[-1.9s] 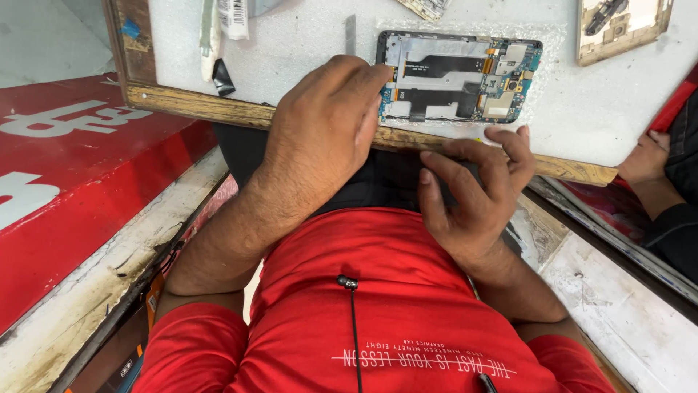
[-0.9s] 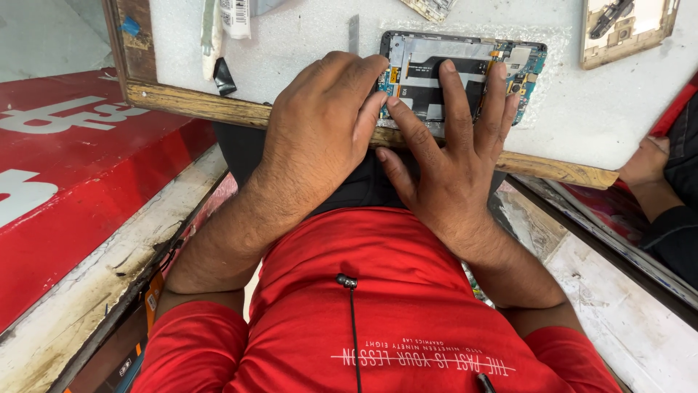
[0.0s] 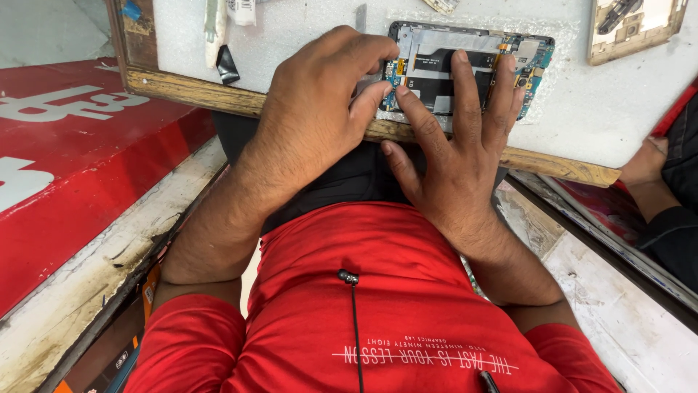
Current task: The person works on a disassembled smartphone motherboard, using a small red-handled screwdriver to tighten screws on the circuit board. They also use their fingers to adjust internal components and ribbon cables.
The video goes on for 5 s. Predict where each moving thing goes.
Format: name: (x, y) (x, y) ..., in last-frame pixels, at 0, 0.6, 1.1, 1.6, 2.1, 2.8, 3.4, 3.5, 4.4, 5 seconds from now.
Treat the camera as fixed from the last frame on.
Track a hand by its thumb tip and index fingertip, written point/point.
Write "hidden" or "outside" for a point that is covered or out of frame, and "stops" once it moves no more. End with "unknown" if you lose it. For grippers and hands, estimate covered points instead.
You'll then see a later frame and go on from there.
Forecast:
opened smartphone chassis: (466, 71) (466, 71) (460, 71) (461, 70) (465, 69) (478, 65) stops
small blue circuit board: (390, 83) (389, 83) (416, 93) (390, 87) (391, 76) (403, 83) stops
thin grey metal blade: (361, 21) (361, 21) (361, 21) (361, 21) (338, 16) (316, 54) (305, 53) (305, 53) (305, 53) hidden
left hand: (388, 88)/(391, 50) (384, 74)/(388, 51) (419, 76)/(418, 65) (385, 72)/(400, 41) (395, 76)/(391, 48) (377, 99)/(395, 66) (399, 108)/(394, 63) (398, 107)/(393, 51) (398, 99)/(399, 42) (383, 82)/(392, 52)
right hand: (386, 150)/(399, 100) (386, 149)/(399, 102) (397, 129)/(412, 105) (401, 128)/(409, 100) (397, 137)/(405, 94) (400, 144)/(410, 87) (403, 147)/(406, 90) (402, 149)/(405, 90) (396, 151)/(404, 90) (395, 154)/(400, 93)

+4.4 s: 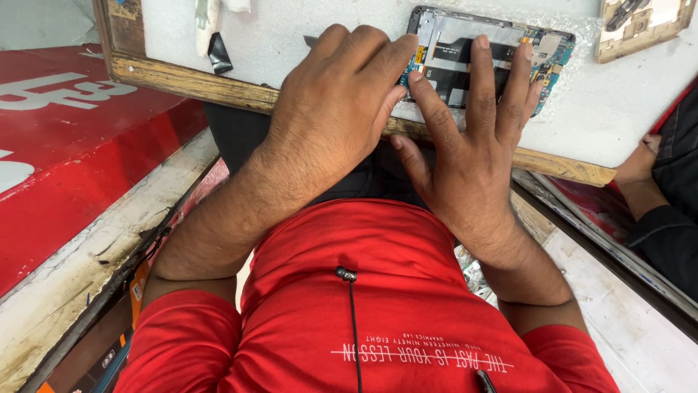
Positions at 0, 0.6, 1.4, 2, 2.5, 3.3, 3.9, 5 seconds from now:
left hand: (403, 94)/(407, 35) (388, 76)/(399, 45) (385, 83)/(397, 50) (384, 81)/(394, 56) (398, 96)/(397, 57) (401, 97)/(400, 58) stops
right hand: (397, 148)/(409, 85) (396, 151)/(405, 88) (399, 148)/(405, 96) (396, 144)/(412, 85) (433, 129)/(418, 92) (409, 157)/(418, 115) stops

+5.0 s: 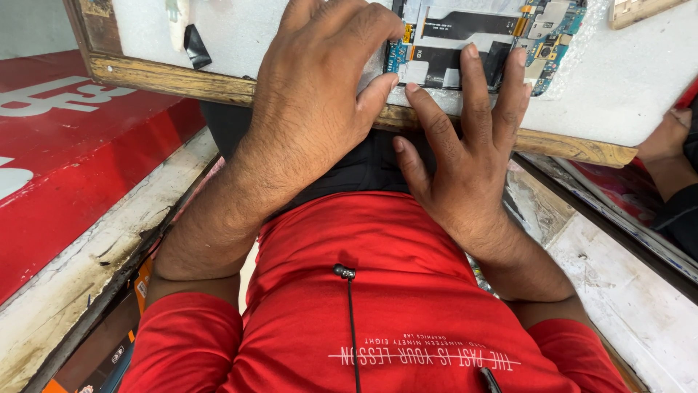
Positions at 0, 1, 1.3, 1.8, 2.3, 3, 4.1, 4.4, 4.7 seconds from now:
small blue circuit board: (396, 56) (394, 59) (394, 60) hidden hidden (407, 86) stops
left hand: (387, 79)/(387, 37) (388, 78)/(390, 28) (390, 83)/(393, 27) (453, 123)/(477, 99) (478, 110)/(494, 86) (470, 109)/(470, 101) (424, 140)/(423, 92) (421, 132)/(425, 91) (423, 132)/(421, 94)
right hand: (399, 145)/(410, 97) (399, 145)/(408, 95) (413, 147)/(423, 106) (521, 121)/(529, 91) (517, 119)/(524, 94) (513, 118)/(523, 89) (456, 133)/(469, 96) (451, 137)/(469, 96) (452, 138)/(469, 95)

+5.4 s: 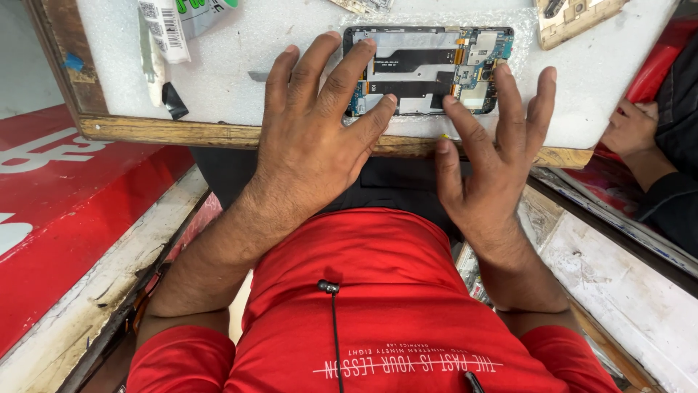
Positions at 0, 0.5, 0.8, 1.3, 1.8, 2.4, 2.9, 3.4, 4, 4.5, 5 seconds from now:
small strip of black tape: hidden hidden hidden hidden hidden hidden hidden hidden (379, 117) (440, 83) (443, 78)
left hand: (382, 136)/(382, 109) (390, 142)/(388, 110) (392, 143)/(384, 103) (396, 139)/(385, 103) (395, 143)/(392, 103) (391, 118)/(386, 67) (394, 96)/(402, 80) (403, 90)/(398, 74) (347, 104)/(359, 103) (426, 70)/(434, 45) (456, 66)/(468, 33)
right hand: (445, 138)/(445, 103) (439, 133)/(440, 104) (432, 129)/(437, 100) (434, 135)/(447, 94) (417, 139)/(443, 89) (427, 128)/(443, 77) (411, 137)/(414, 104) (408, 133)/(410, 99) (403, 136)/(405, 99) (439, 125)/(454, 82) (427, 121)/(446, 88)

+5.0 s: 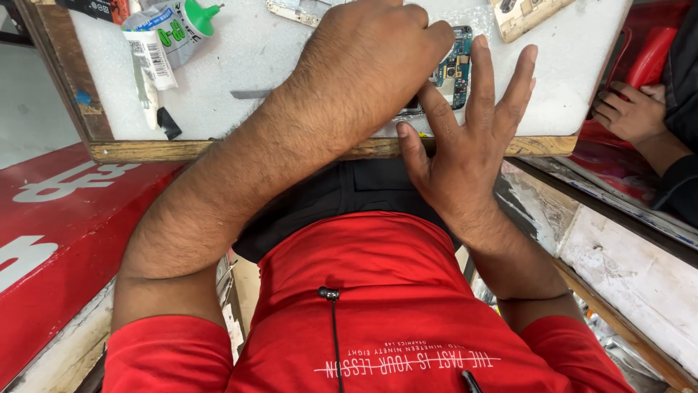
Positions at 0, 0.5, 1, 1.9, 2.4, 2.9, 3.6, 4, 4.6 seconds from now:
small strip of black tape: (398, 80) (405, 75) (412, 70) (396, 58) (393, 59) (389, 42) stops
left hand: (420, 65)/(426, 34) (419, 52)/outside (421, 48)/(400, 9) (412, 31)/outside (342, 129)/(347, 102) (354, 133)/(349, 99) (125, 59)/(109, 60) outside outside
right hand: (404, 121)/(417, 87) (399, 120)/(414, 83) (400, 126)/(413, 83) (378, 132)/(410, 70) (386, 133)/(413, 69) (377, 154)/(389, 95) (368, 148)/(365, 118) (385, 145)/(369, 145) (431, 136)/(413, 132)

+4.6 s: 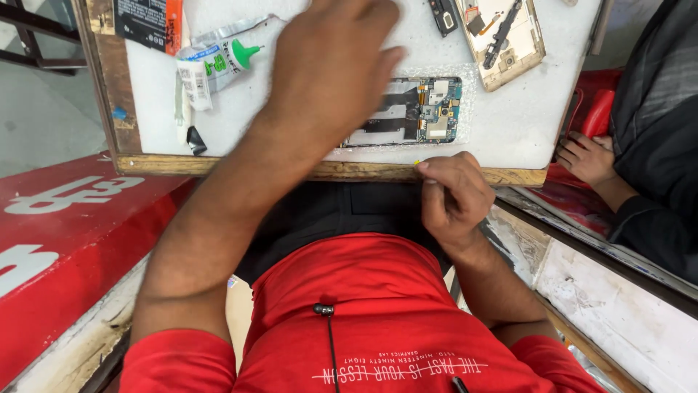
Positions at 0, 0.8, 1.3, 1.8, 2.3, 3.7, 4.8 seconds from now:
black plastic speaker module: (442, 12) (270, 64) (316, 126) (388, 157) (385, 154) (375, 169) (350, 105)
left hand: (398, 58)/(388, 22) (254, 59)/(289, 44) (322, 137)/(315, 109) (373, 181)/(365, 162) (374, 159)/(373, 161) (371, 204)/(380, 130) (350, 154)/(346, 64)
right hand: (437, 169)/(423, 165) (432, 167)/(422, 161) (389, 167)/(378, 163) (392, 164)/(385, 144) (388, 157)/(376, 133) (378, 162)/(398, 109) (387, 163)/(378, 138)

